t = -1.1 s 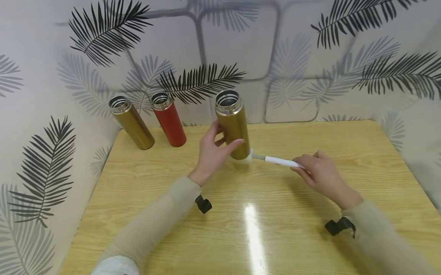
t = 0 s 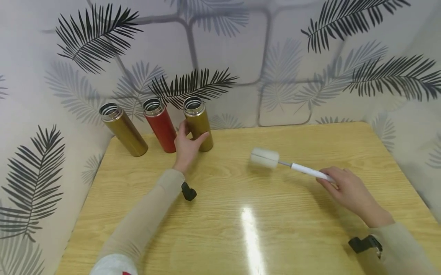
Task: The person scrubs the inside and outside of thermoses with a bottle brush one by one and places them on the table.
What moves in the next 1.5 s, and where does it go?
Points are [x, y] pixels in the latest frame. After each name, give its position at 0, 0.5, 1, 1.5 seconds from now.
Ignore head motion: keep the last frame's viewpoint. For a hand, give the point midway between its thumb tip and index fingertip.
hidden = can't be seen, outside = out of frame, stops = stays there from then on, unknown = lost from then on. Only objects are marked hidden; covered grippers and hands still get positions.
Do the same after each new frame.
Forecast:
white sponge bottle brush: [292, 166] [293, 167] [300, 165] [333, 159]
left hand: [203, 126] [203, 124] [202, 139] [201, 164]
right hand: [311, 176] [311, 176] [318, 175] [344, 177]

